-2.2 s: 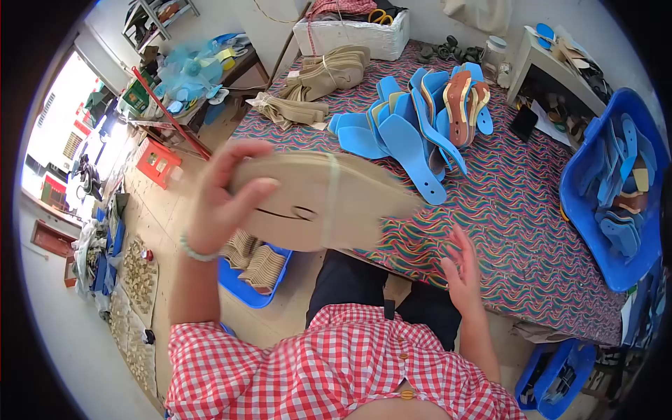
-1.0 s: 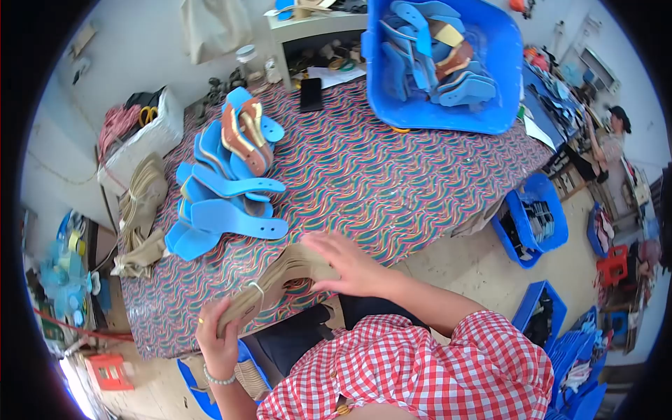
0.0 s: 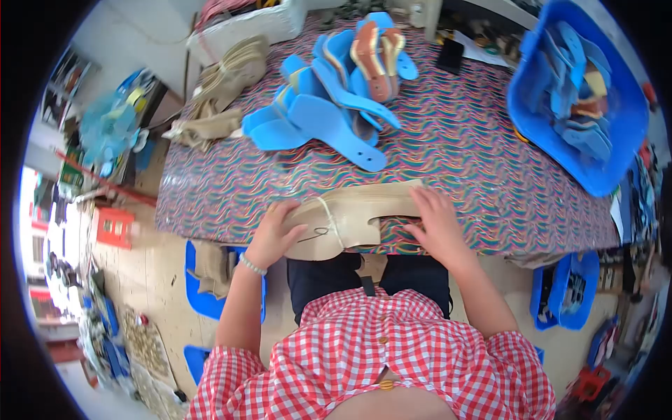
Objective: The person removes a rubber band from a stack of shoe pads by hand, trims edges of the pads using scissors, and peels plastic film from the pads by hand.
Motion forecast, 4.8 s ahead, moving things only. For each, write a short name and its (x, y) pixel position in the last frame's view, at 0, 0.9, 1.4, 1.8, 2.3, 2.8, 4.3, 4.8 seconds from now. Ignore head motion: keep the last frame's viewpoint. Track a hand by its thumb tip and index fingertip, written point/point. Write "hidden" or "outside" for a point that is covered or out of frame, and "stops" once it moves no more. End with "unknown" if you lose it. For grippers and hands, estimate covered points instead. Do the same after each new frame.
stack of beige shoe pads: (341, 217) (336, 220) (347, 239) (349, 281) (337, 255) (362, 222) (291, 209) (406, 181)
white rubber band: (331, 219) (326, 226) (385, 203) (532, 192) (578, 220) stops
large blue plastic bin of insoles: (578, 97) (578, 97) (578, 97) (578, 97) (578, 97) (578, 97) (578, 97) (576, 120)
left hand: (303, 230)/(297, 205) (318, 233)/(312, 212) (327, 254)/(329, 220) (313, 288)/(320, 256) (326, 281)/(330, 249) (349, 239)/(349, 204) (266, 214)/(270, 196) (410, 182)/(426, 158)
right hand: (409, 226)/(413, 194) (364, 231)/(363, 221) (398, 195)/(397, 197) (534, 196)/(530, 197) (587, 217)/(587, 221) (538, 222)/(544, 212) (512, 138)/(520, 132) (515, 121)/(527, 113)

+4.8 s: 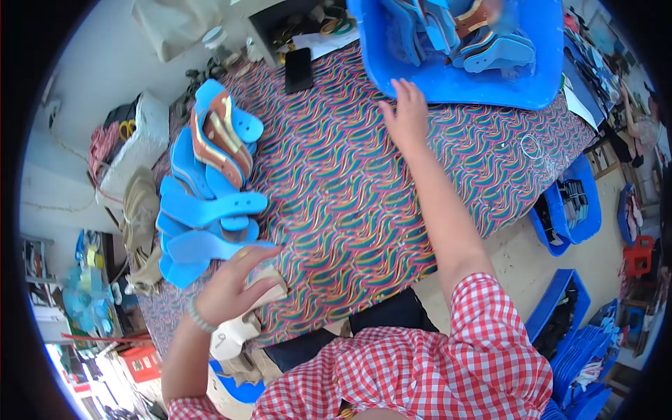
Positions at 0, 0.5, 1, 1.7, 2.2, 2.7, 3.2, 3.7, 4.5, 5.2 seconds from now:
stack of beige shoe pads: (239, 323) (239, 323) (239, 323) (239, 323) (212, 329) (215, 332) (217, 334) (217, 337) (218, 337) (226, 337)
yellow-handled scissors: (412, 106) (412, 106) (417, 109) (345, 209) (365, 213) (383, 216) stops
large blue plastic bin of insoles: (462, 47) (464, 32) (456, 34) (441, 48) (412, 176) stops
left hand: (275, 286)/(277, 250) (362, 110)/(361, 97) (408, 129)/(414, 103) (354, 282)/(360, 257) (255, 311)/(246, 298) (265, 316)/(254, 302) (266, 314)/(258, 301) (265, 323)/(263, 314) (274, 322)/(270, 309) (281, 318)/(278, 303)
right hand: (388, 100)/(397, 82) (357, 81)/(394, 57) (373, 79)/(384, 50) (357, 84)/(384, 59) (366, 226)/(360, 200) (336, 288)/(327, 263) (311, 307)/(297, 286) (292, 322)/(274, 307) (292, 320)/(279, 301) (310, 313)/(295, 288)

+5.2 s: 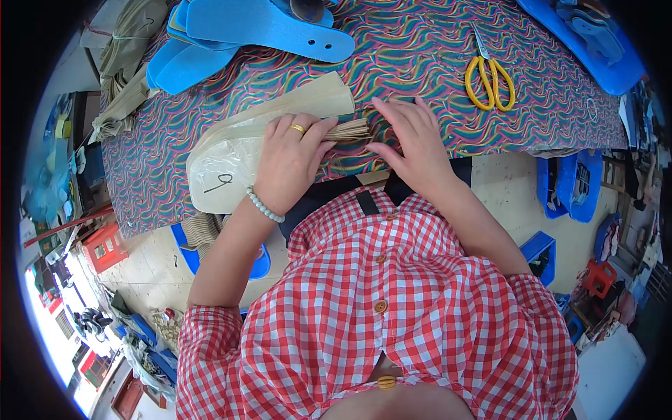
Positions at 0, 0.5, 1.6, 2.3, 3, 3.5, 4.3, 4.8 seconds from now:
stack of beige shoe pads: (250, 147) (261, 146) (266, 144) (271, 143) (262, 138) (119, 268) hidden (621, 250)
left hand: (326, 145)/(334, 119) (334, 144)/(342, 121) (344, 146)/(348, 125) (346, 145)/(353, 122) (307, 144)/(307, 118) unknown
right hand: (374, 145)/(377, 99) (369, 146)/(373, 104) (369, 149)/(367, 112) (378, 141)/(381, 134) (376, 130)/(374, 110) (321, 153)/(309, 116) unknown

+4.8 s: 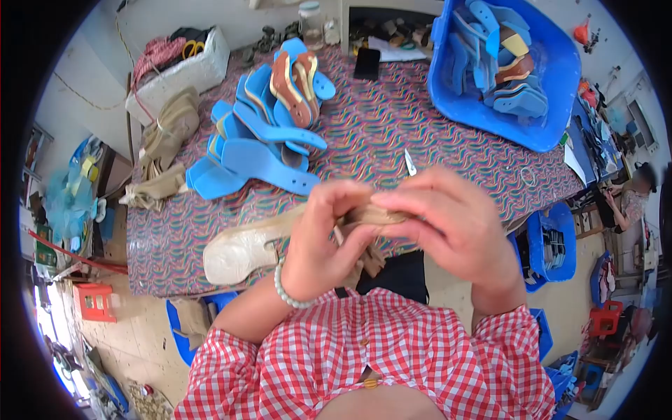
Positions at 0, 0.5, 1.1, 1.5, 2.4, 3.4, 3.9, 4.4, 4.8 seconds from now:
stack of beige shoe pads: (362, 226) (387, 250) (308, 260) (308, 241) (322, 244) stops
left hand: (374, 231)/(359, 189) (358, 286)/(372, 256) (280, 272)/(276, 256) (364, 243)/(368, 216) (379, 239)/(381, 226) (376, 237)/(380, 225) (378, 236)/(380, 216) (371, 239)/(371, 223) (371, 240)/(373, 225)
right hand: (394, 233)/(385, 200) (422, 224)/(426, 189) (386, 246)/(386, 233) (381, 238)/(380, 227) (388, 244)/(391, 222) (391, 238)/(396, 230) (396, 233)/(401, 220) (397, 236)/(402, 222) (392, 239)/(397, 224)

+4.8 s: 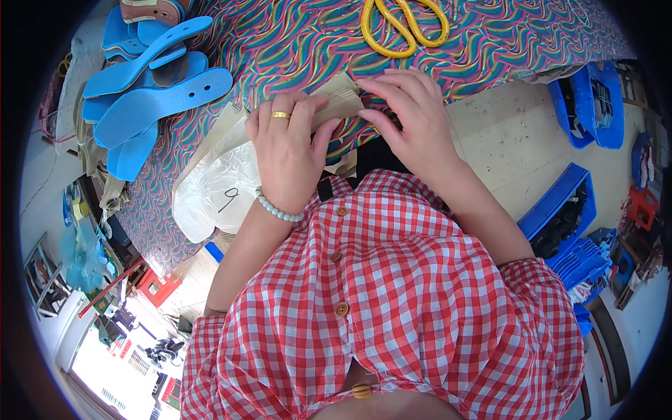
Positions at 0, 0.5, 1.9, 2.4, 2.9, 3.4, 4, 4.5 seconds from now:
left hand: (332, 122)/(321, 101) (330, 124)/(327, 100) (328, 130)/(331, 116) (325, 136)/(328, 122) (326, 128)/(325, 113) (338, 135)/(338, 118) stops
right hand: (368, 112)/(366, 85) (367, 118)/(363, 107) (360, 118)/(359, 109) (356, 126)/(356, 114) (360, 120)/(360, 112) (361, 124)/(357, 108) (369, 142)/(362, 107) (372, 135)/(357, 105)

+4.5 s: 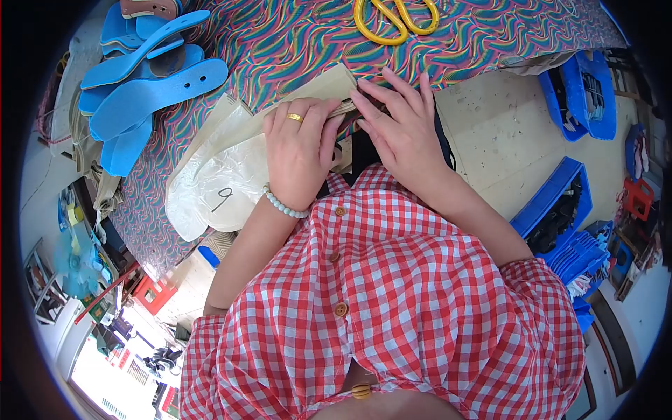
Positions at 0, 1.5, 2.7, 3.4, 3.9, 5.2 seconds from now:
stack of beige shoe pads: (250, 168) (220, 174) (226, 180) (239, 185) (244, 177) (235, 181)
yellow-handled scissors: (394, 10) (386, 113) (349, 139) (356, 135) (340, 115) outside
left hand: (333, 121)/(334, 103) (283, 102)/(297, 93) (277, 102)/(297, 90) (286, 88)/(301, 81) (286, 76)/(297, 76) (244, 109)/(259, 106)
right hand: (369, 125)/(354, 95) (358, 150)/(373, 63) (320, 171)/(332, 90) (320, 138)/(348, 112) (297, 123)/(341, 96) outside

